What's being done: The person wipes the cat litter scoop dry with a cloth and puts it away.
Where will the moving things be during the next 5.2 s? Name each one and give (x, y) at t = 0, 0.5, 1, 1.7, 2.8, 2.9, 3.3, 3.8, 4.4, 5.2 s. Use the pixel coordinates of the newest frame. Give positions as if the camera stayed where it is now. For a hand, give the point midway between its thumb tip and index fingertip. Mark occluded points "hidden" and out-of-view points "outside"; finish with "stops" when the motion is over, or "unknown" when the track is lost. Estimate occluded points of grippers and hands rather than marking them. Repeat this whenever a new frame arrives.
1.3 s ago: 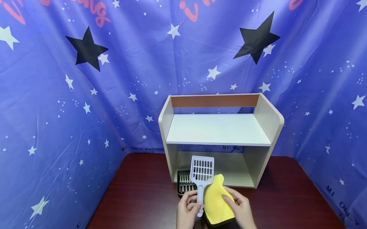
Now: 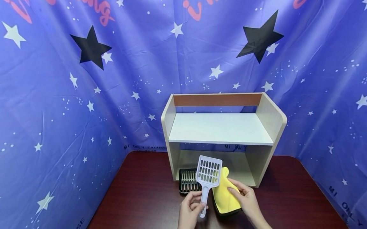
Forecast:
pale lavender litter scoop: (208, 177) (205, 177) (205, 175) (189, 155) (183, 124) stops
yellow cloth with black edge: (226, 195) (221, 202) (219, 204) (227, 204) (230, 207) (230, 207) (231, 208) (232, 208) stops
left hand: (207, 200) (207, 199) (207, 197) (190, 177) (182, 137) (182, 136) (181, 133) (181, 130) (177, 133) (171, 158)
right hand: (230, 185) (224, 193) (222, 195) (233, 196) (237, 202) (237, 203) (239, 203) (240, 204) stops

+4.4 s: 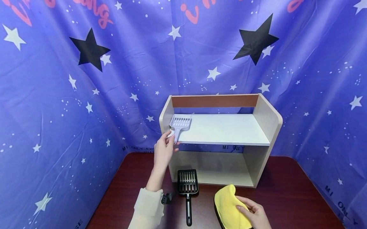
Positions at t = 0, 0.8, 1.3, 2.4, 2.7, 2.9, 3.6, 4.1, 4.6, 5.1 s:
black litter scoop: (188, 189) (188, 189) (188, 189) (188, 189) (188, 189) (188, 189) (188, 188) (190, 188) (196, 187) (204, 189)
left hand: (175, 133) (169, 159) (172, 177) (185, 200) (188, 202) (189, 203) (189, 204) (188, 202) (190, 200) (195, 202)
right hand: (238, 203) (240, 203) (240, 203) (239, 203) (239, 203) (239, 203) (240, 202) (238, 204) (237, 206) (231, 207)

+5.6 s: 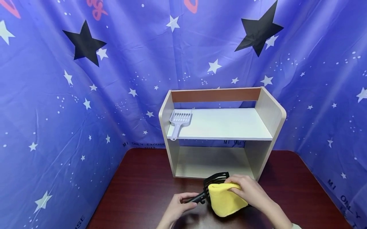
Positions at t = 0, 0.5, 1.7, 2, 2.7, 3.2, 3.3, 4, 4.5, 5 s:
black litter scoop: (209, 190) (210, 191) (212, 191) (212, 191) (213, 193) (215, 194) (215, 194) (214, 194) stops
yellow cloth with black edge: (227, 198) (225, 195) (233, 191) (233, 191) (226, 195) (227, 196) (227, 196) (228, 195) (229, 194) (231, 193)
left hand: (200, 202) (204, 201) (203, 201) (201, 200) (207, 202) (210, 204) (210, 204) (208, 204) (205, 205) (201, 205)
right hand: (228, 190) (229, 183) (242, 180) (241, 182) (231, 184) (230, 184) (231, 183) (236, 181) (237, 182) (242, 184)

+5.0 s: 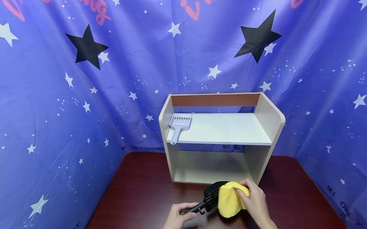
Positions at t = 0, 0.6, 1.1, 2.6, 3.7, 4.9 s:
black litter scoop: (211, 200) (208, 198) (210, 202) (207, 206) (208, 200) (214, 211)
yellow cloth with black edge: (231, 198) (240, 192) (239, 187) (215, 190) (227, 188) hidden
left hand: (201, 211) (194, 211) (196, 213) (194, 212) (190, 209) (194, 217)
right hand: (242, 189) (249, 183) (249, 182) (223, 200) (236, 194) unknown

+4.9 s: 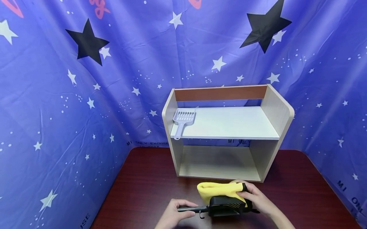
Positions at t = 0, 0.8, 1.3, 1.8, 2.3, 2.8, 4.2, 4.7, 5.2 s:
black litter scoop: (218, 207) (218, 205) (213, 199) (209, 195) (204, 182) (205, 182) (204, 179) (204, 177) (202, 177)
yellow cloth with black edge: hidden (227, 192) (237, 192) (235, 189) (233, 186) (231, 183) (220, 195) (216, 198) (215, 200)
left hand: (199, 212) (198, 210) (193, 206) (191, 203) (190, 196) (196, 200) (202, 198) stops

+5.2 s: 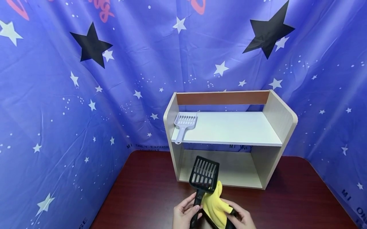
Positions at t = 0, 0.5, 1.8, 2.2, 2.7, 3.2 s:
yellow cloth with black edge: (216, 206) (227, 200) (225, 201) (223, 204) (219, 206) (216, 211)
right hand: (225, 208) (236, 195) (231, 198) (230, 200) (227, 203) (221, 208)

